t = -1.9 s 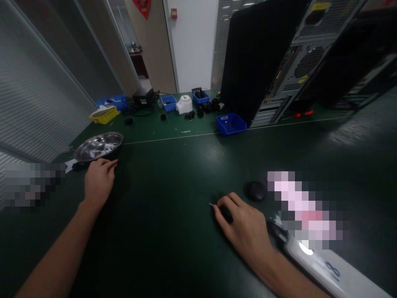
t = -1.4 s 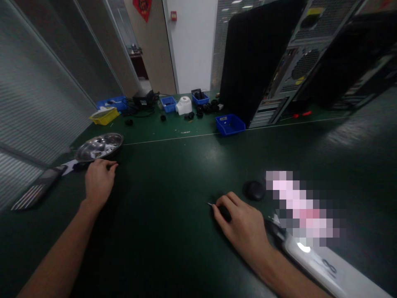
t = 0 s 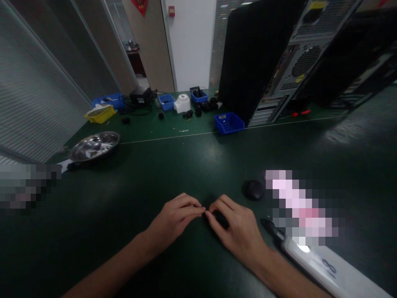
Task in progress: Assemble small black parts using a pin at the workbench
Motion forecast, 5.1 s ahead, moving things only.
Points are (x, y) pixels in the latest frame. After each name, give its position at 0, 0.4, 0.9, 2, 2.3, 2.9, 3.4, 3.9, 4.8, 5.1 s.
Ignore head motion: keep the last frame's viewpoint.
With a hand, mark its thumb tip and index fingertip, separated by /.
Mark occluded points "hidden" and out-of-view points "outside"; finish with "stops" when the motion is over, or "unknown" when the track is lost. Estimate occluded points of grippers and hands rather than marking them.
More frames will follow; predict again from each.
black-handled pin tool: (219, 219) (222, 212) (223, 211) (223, 211) (223, 212) (223, 212) (223, 212) (223, 211) (223, 212) (222, 216)
small black plastic part: (201, 213) (204, 205) (205, 208) (111, 164) (110, 164) (110, 164) (113, 164) (137, 176) (201, 206) (196, 209)
tiny green circuit board: hidden hidden hidden hidden hidden hidden hidden hidden (204, 205) (198, 210)
left hand: (198, 215)/(209, 213) (199, 214)/(215, 202) (203, 216)/(214, 210) (109, 165)/(111, 162) (109, 166)/(109, 164) (109, 166)/(109, 162) (114, 166)/(111, 162) unknown
right hand: (210, 212)/(210, 215) (215, 205)/(216, 208) (217, 204)/(218, 207) (216, 205)/(217, 209) (216, 205)/(217, 209) (217, 205)/(218, 209) (216, 205)/(217, 209) (216, 205)/(217, 209) (215, 206)/(216, 210) (213, 209)/(214, 213)

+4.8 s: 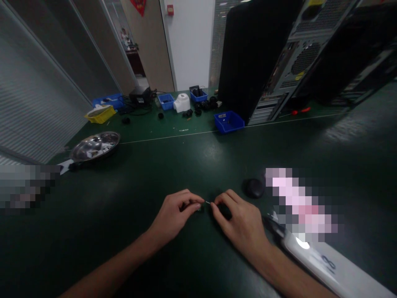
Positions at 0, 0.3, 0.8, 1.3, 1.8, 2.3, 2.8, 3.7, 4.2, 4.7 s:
black-handled pin tool: (223, 210) (222, 213) (221, 215) (218, 218) (221, 210) stops
small black plastic part: (201, 204) (196, 207) (196, 210) (203, 212) (205, 207) (204, 207) (126, 162) (118, 162) stops
tiny green circuit board: (204, 203) (198, 209) (200, 210) hidden hidden hidden hidden hidden hidden hidden
left hand: (202, 207)/(207, 207) (196, 207)/(205, 202) (197, 213)/(203, 208) (199, 216)/(208, 210) (201, 214)/(211, 200) (199, 210)/(209, 205) (126, 164)/(126, 160) (117, 164)/(118, 162) (116, 165)/(117, 161) (114, 164)/(115, 160)
right hand: (215, 204)/(216, 208) (213, 207)/(214, 211) (212, 211)/(214, 213) (209, 213)/(210, 216) (216, 205)/(216, 209) stops

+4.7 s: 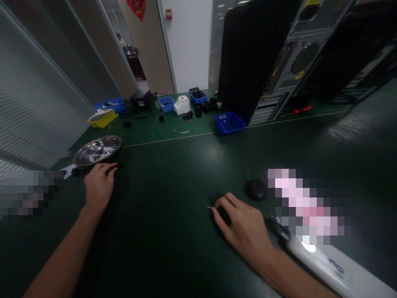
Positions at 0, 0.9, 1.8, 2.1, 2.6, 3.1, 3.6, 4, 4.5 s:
black-handled pin tool: (223, 214) (223, 214) (222, 215) (217, 221) (211, 225) (214, 223) (213, 224) (216, 216) (220, 213)
small black plastic part: (118, 166) (118, 165) (188, 208) (189, 215) (188, 218) (188, 218) (193, 218) (193, 213) (192, 212)
left hand: (116, 168)/(117, 164) (119, 166)/(116, 164) (182, 206)/(185, 206) (188, 218)/(192, 218) (187, 219)/(196, 216) (187, 221)/(195, 217) (188, 225)/(200, 214) (189, 223)/(201, 209) (188, 215)/(198, 214)
right hand: (217, 209)/(217, 212) (215, 209)/(217, 211) (213, 211)/(214, 214) (208, 217)/(209, 219) (202, 220)/(203, 224) (204, 220)/(205, 223) (203, 219)/(204, 222) (208, 211)/(210, 214) (211, 208)/(213, 212)

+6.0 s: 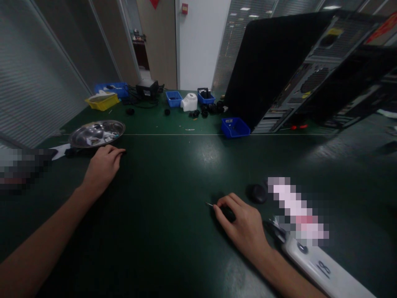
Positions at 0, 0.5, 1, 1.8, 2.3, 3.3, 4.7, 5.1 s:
black-handled pin tool: (226, 212) (225, 212) (225, 214) (219, 222) (222, 217) (231, 204) (238, 205) (237, 203)
small black plastic part: (123, 152) (122, 152) (199, 209) (200, 216) (199, 211) (198, 202) (202, 200) (202, 200)
tiny green circuit board: hidden hidden (202, 208) hidden hidden (206, 198) hidden (205, 191)
left hand: (123, 157)/(126, 151) (122, 155)/(122, 152) (199, 218)/(202, 218) (194, 219)/(205, 216) (194, 215)/(208, 204) (197, 205)/(205, 203) (206, 184)/(205, 184) (196, 182)/(203, 187)
right hand: (217, 207)/(218, 210) (217, 206)/(218, 210) (216, 209)/(217, 212) (209, 217)/(209, 219) (213, 212)/(213, 214) (222, 198)/(222, 202) (228, 197)/(228, 202) (228, 196)/(228, 201)

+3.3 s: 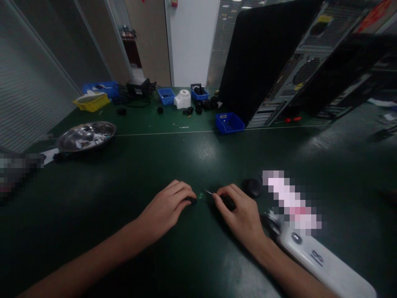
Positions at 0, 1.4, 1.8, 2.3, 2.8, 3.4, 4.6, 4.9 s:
small black plastic part: (193, 200) (197, 198) (197, 198) (190, 194) (182, 178) (120, 163) (195, 195) (198, 198)
left hand: (191, 203)/(199, 201) (200, 181)/(199, 182) (190, 180)/(198, 185) (189, 194)/(196, 195) (177, 182)/(185, 176) (118, 166)/(120, 160) (189, 200)/(192, 199) (194, 202)/(199, 201)

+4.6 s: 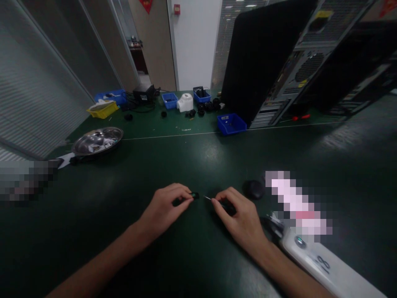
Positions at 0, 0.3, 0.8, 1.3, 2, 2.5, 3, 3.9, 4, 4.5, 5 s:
black-handled pin tool: (226, 205) (224, 208) (220, 211) (221, 212) (225, 205) (229, 202) stops
small black plastic part: (194, 195) (198, 199) (197, 203) (200, 206) (204, 201) (205, 197) (120, 162) stops
tiny green circuit board: (194, 195) (199, 198) hidden hidden (210, 198) hidden hidden hidden hidden hidden hidden
left hand: (188, 200)/(190, 199) (194, 202)/(198, 202) (195, 206)/(203, 204) (197, 209)/(206, 206) (199, 209)/(213, 195) (199, 199)/(209, 193) (117, 166)/(116, 159) (119, 166)/(121, 162) (119, 165)/(120, 162) (119, 166)/(119, 162) (117, 166)/(117, 163)
right hand: (217, 200)/(217, 205) (215, 202)/(215, 206) (212, 206)/(211, 209) (212, 206)/(211, 210) (218, 199)/(219, 203) (223, 196)/(224, 200) stops

